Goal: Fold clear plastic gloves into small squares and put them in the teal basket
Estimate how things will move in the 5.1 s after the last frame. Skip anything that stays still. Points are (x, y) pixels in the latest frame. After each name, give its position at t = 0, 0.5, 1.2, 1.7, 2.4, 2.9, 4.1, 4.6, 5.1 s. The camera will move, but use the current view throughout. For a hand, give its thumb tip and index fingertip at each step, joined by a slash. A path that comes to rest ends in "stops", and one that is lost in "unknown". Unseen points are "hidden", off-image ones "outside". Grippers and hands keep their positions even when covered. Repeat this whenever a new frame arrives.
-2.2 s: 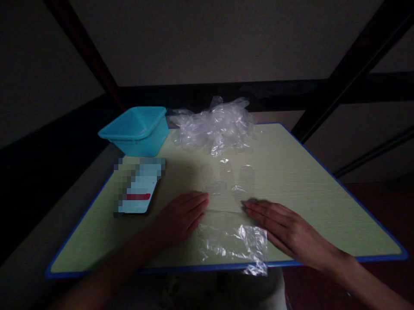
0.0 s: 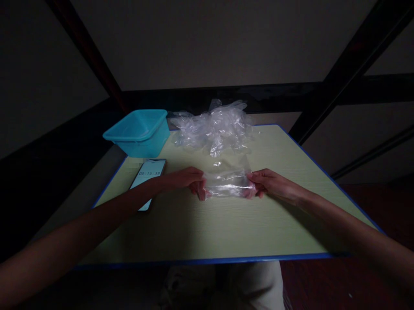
left hand: (211, 179)/(202, 191) (210, 189)/(204, 185) (214, 233)/(223, 211) (219, 236)/(228, 216) (217, 246)/(229, 217) (213, 251)/(227, 224) (209, 242)/(221, 218) (208, 206)/(212, 188) (212, 182)/(213, 171)
right hand: (244, 176)/(247, 190) (242, 176)/(250, 183) (241, 165)/(244, 168) (246, 167)/(246, 166) (248, 167)/(247, 165) (249, 167)/(248, 166) (252, 173)/(250, 168) (248, 166)/(248, 161) (232, 157)/(234, 145)

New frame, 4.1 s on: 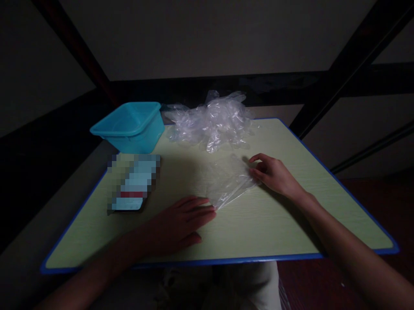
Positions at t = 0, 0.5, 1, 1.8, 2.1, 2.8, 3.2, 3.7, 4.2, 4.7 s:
clear plastic glove: (227, 181) (227, 178) (224, 172) (259, 207) (256, 208) (240, 196) (245, 194) (222, 214) (221, 212) (225, 210)
left hand: (204, 242)/(216, 216) (202, 205)/(208, 186) (207, 180)/(209, 168) (252, 253)/(267, 237) (205, 189)/(210, 176) (215, 223)/(217, 208) (189, 171)/(194, 172) (185, 172)/(191, 173) (202, 192)/(210, 176) (202, 181)/(206, 171)
right hand: (250, 170)/(247, 164) (246, 162)/(246, 156) (229, 153)/(231, 140) (283, 190)/(279, 183) (298, 176)/(288, 172) (264, 155)/(255, 142) (237, 198)/(232, 177) (221, 222)/(204, 198) (242, 184)/(236, 165) (247, 175)/(255, 170)

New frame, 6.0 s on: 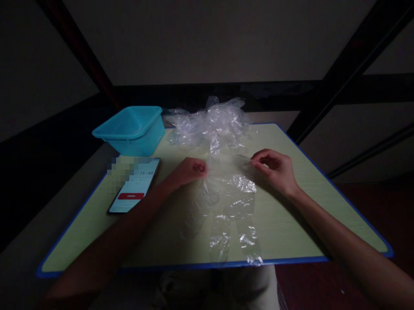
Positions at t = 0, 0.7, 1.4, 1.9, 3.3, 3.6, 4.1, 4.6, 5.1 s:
clear plastic glove: (226, 203) (226, 197) (224, 204) (225, 195) (227, 216) (228, 222) (229, 221) stops
left hand: (206, 175)/(206, 175) (206, 171)/(207, 175) (203, 190)/(207, 164) (203, 188)/(203, 178) (198, 187)/(204, 191) (199, 188)/(204, 192) (200, 188)/(204, 189) (195, 181)/(205, 183) (205, 187)/(202, 187)
right hand: (252, 163)/(254, 164) (248, 187)/(244, 167) (246, 196)/(245, 168) (246, 192)/(250, 176) (250, 194)/(246, 183) (251, 194)/(247, 187) (252, 193)/(249, 188) (258, 191)/(252, 195) (264, 187)/(253, 191)

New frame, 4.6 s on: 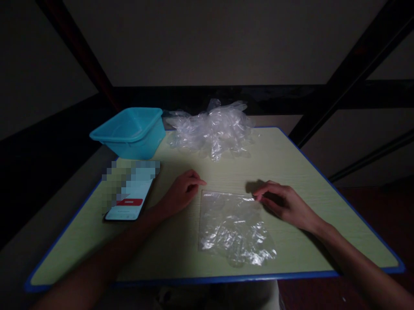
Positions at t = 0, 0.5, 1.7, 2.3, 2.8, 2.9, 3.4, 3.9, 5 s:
left hand: (196, 186)/(207, 189) (206, 192)/(204, 193) (239, 246)/(237, 201) (240, 248)/(239, 201) (240, 247)/(237, 201) (240, 247)/(237, 201) (240, 250)/(238, 201) (196, 174)/(199, 164) (195, 171)/(198, 171)
right hand: (262, 198)/(256, 202) (269, 194)/(257, 198) (265, 200)/(247, 201) (247, 228)/(232, 200) (259, 233)/(243, 201) (262, 232)/(247, 202) (274, 228)/(258, 198) (240, 177)/(228, 186) (249, 176)/(248, 180)

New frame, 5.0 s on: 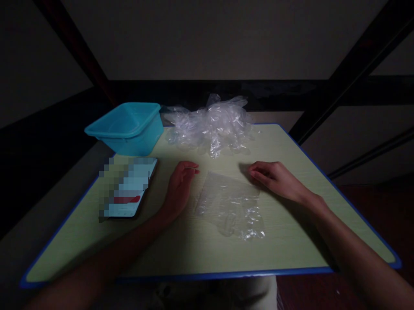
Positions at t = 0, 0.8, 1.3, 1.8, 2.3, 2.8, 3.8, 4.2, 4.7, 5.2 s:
clear plastic glove: (230, 204) (216, 217) (216, 217) (217, 208) (217, 206) stops
left hand: (193, 168)/(196, 168) (195, 169)/(197, 170) (194, 168)/(196, 169) (194, 169)/(195, 169) (195, 170)/(196, 170) (196, 170)/(197, 170) (199, 174)/(198, 172) (199, 176)/(199, 173) (219, 204)/(227, 192) (230, 242)/(235, 200)
right hand: (248, 173)/(247, 177) (246, 222)/(248, 222) (239, 230)/(218, 185) (238, 224)/(223, 182) (248, 219)/(229, 182) unknown

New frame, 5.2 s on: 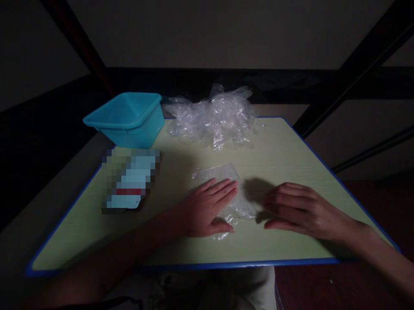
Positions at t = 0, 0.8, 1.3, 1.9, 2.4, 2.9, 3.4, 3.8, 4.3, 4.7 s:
clear plastic glove: (223, 198) (219, 199) (221, 195) (235, 184) (228, 189) (239, 202) (234, 196) (233, 203) (214, 206) (217, 211)
left hand: (233, 234)/(238, 193) (210, 185)/(218, 175) (241, 211)/(238, 189) (244, 183)/(247, 198) (241, 166)/(257, 172) (217, 162)/(231, 166) (196, 156)/(203, 159) (187, 157)/(195, 155) (205, 175)/(213, 166) (226, 205)/(235, 185)
right hand: (265, 223)/(262, 214) (269, 218)/(257, 217) (257, 207)/(249, 206) (245, 199)/(236, 175) (273, 194)/(270, 196) (269, 182)/(261, 174) (258, 183)/(254, 173) (273, 205)/(263, 200) (257, 250)/(237, 225) (264, 242)/(247, 228)

